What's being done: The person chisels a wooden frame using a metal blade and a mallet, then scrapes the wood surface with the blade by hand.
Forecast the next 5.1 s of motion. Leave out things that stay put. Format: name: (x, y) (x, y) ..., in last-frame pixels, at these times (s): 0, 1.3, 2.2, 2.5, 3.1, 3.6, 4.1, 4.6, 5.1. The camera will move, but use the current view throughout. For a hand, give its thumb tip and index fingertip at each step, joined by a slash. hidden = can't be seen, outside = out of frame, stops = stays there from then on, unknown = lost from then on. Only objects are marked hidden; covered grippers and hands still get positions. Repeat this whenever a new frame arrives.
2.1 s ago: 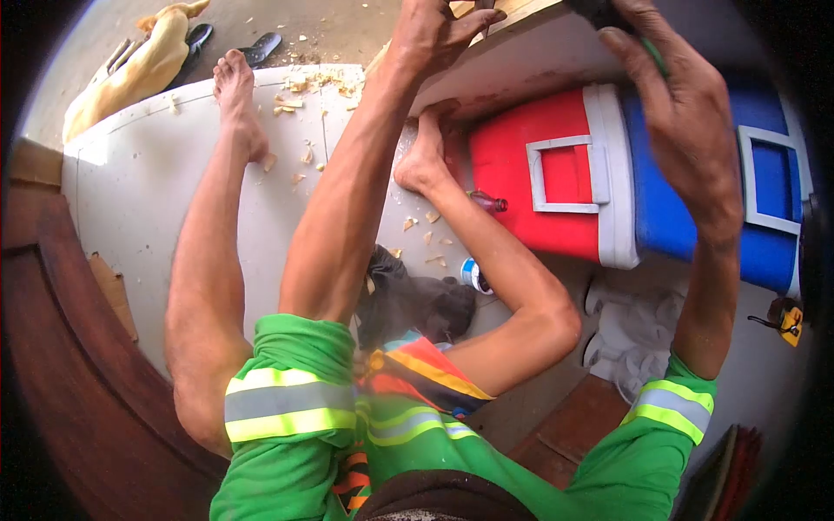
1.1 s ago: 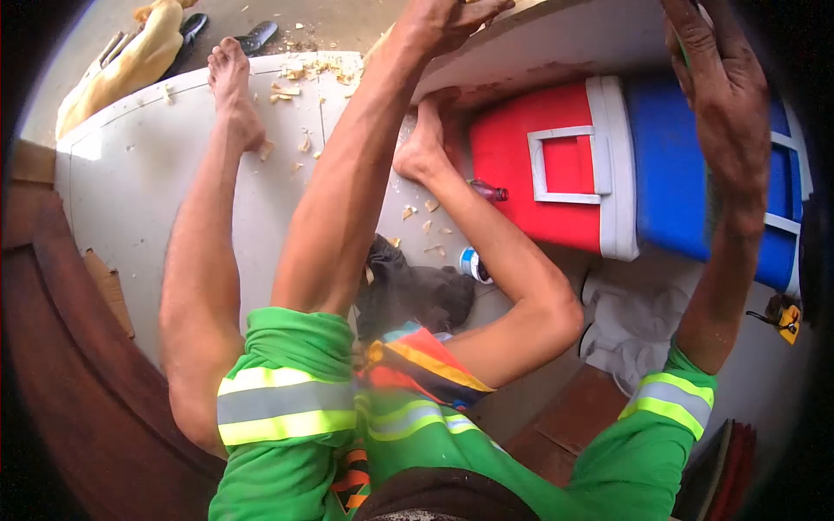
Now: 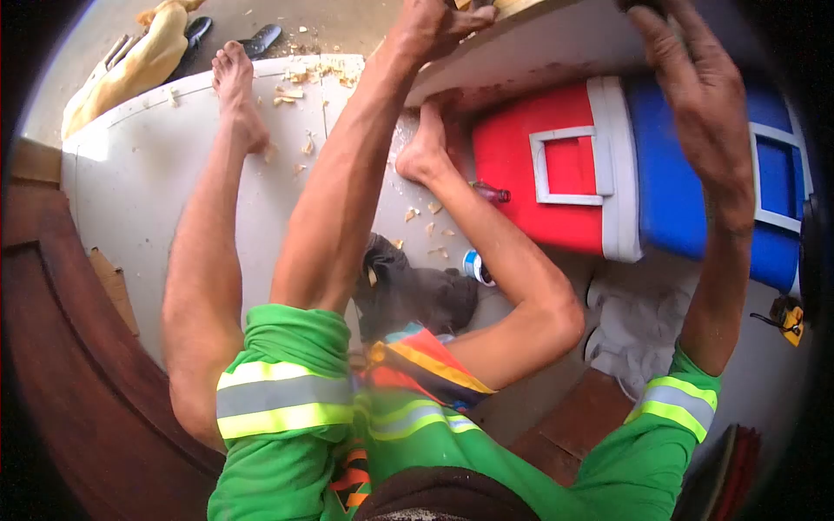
green-handled mallet: (642, 7) (662, 189) (711, 257) (368, 174) (349, 233) stops
flat metal blade: hidden hidden hidden (315, 249) (498, 86) (502, 28) (503, 24) (508, 8) (505, 19)
left hand: (492, 5)/outside (470, 39)/(488, 4) (302, 175)/(299, 152) (309, 243)/(287, 172) (462, 162)/(491, 65) (498, 10)/(486, 18) (501, 7)/(491, 3) outside/(502, 0) outside/(495, 2)
right hand: (628, 22)/outside (641, 225)/(661, 199) (647, 302)/(684, 256) (359, 219)/(380, 182) (503, 100)/(481, 74) (490, 34)/(488, 31) (491, 29)/(490, 32) (478, 23)/(493, 17) (482, 16)/(488, 15)

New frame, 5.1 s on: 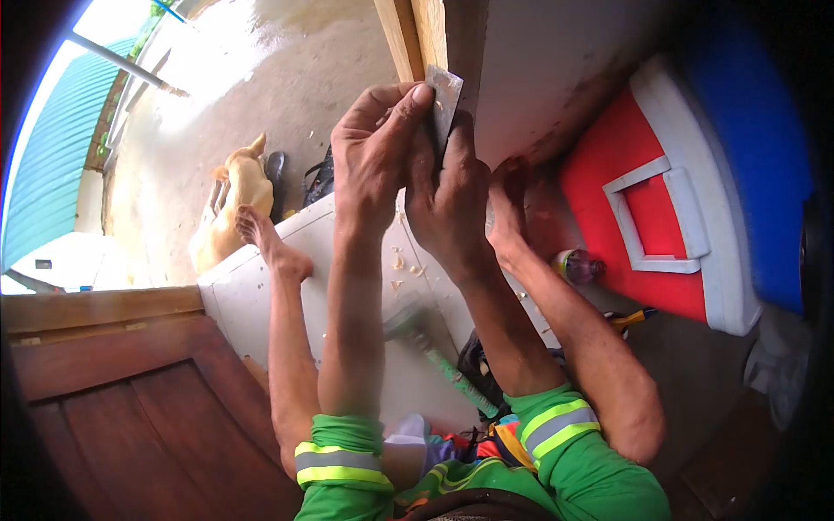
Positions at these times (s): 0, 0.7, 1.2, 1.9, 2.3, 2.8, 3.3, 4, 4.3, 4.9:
flat metal blade: (444, 109) (451, 106) (455, 105) (471, 134) (519, 215) (502, 274) (520, 248) (392, 274) (358, 142) (374, 164)
left hand: (420, 91)/(424, 93) (421, 87)/(434, 105) (423, 85)/(441, 104) (444, 113)/(447, 117) (442, 69)/(430, 50) (433, 72)/(430, 61) (461, 203)/(448, 190) (458, 241)/(384, 182) (423, 249)/(383, 213) (425, 249)/(408, 227)
right hand: (410, 136)/(431, 113) (421, 128)/(429, 104) (425, 124)/(453, 86) (462, 156)/(478, 136) (522, 244)/(515, 238) (512, 274)/(506, 270) (524, 269)/(535, 248) (427, 186)/(409, 241) outside/(389, 93) (321, 115)/(378, 131)

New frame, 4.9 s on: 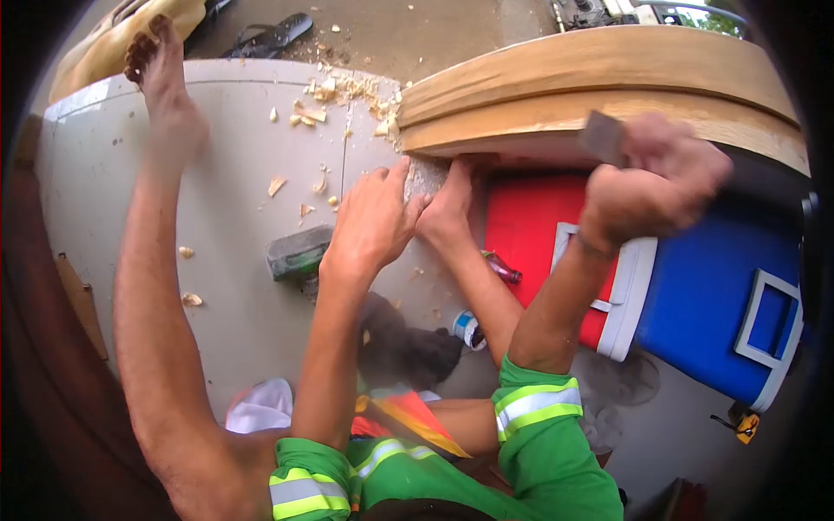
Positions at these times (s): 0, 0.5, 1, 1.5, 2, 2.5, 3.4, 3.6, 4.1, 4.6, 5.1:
flat metal blade: (610, 141) (594, 136) (585, 135) (634, 150) (661, 163) (641, 150) (634, 158) (658, 172) (644, 156) (664, 173) (592, 138)
left hand: (422, 194)/(399, 158) (427, 196)/(405, 163) (431, 198)/(411, 165) (441, 202)/(423, 168) (439, 197)/(420, 163) (443, 200)/(424, 165) (449, 184)/(438, 205) (447, 188)/(430, 198) (451, 186)/(438, 171) (442, 186)/(431, 172) (448, 189)/(437, 174)
right hand: (717, 164)/(658, 149) (707, 149)/(656, 139) (689, 138)/(643, 149) (734, 174)/(688, 157) (733, 179)/(691, 169) (732, 178)/(682, 159) (729, 177)/(690, 167) (743, 207)/(707, 192) (733, 183)/(701, 187) (751, 231)/(715, 222) (700, 165)/(662, 160)

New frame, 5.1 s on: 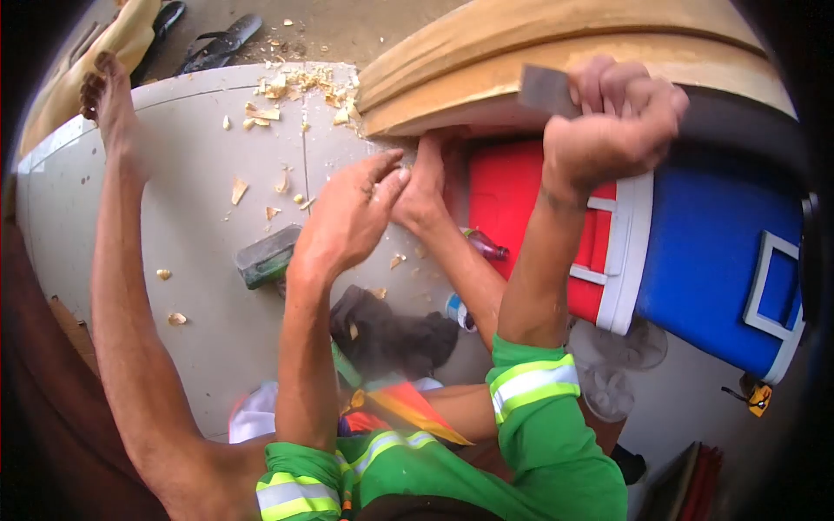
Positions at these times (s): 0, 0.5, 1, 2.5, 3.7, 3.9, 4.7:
flat metal blade: (555, 92) (622, 108) (648, 127) (560, 93) (568, 95) (567, 92) (532, 277)
left hand: (403, 173)/(393, 157) (400, 174)/(392, 158) (403, 174)/(394, 158) (394, 167)/(387, 153) (397, 166)/(389, 150) (397, 166)/(389, 152) (581, 133)/(591, 49)
right hand: (694, 114)/(645, 110) (739, 149)/(690, 134) (750, 189)/(704, 186) (693, 123)/(646, 128) (680, 88)/(646, 114) (645, 90)/(629, 91) (591, 264)/(565, 281)

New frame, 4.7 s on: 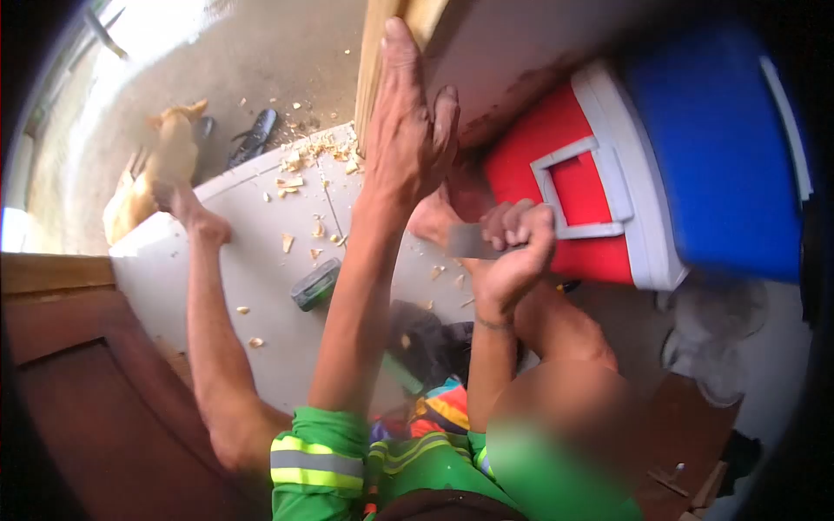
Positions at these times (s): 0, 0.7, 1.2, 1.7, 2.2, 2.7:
flat metal blade: (477, 241) (439, 167) (386, 80) (350, 77) (357, 92) (353, 110)
left hand: (436, 95)/(387, 33) (460, 133)/(418, 66) (343, 220)/(340, 207) (349, 228)/(350, 215) (342, 231)/(346, 219) (340, 230)/(345, 219)
right hand: (544, 208)/(524, 237) (484, 273)/(474, 295) outside/(472, 53) outside/(350, 38) (330, 20)/(360, 68) (345, 46)/(367, 82)

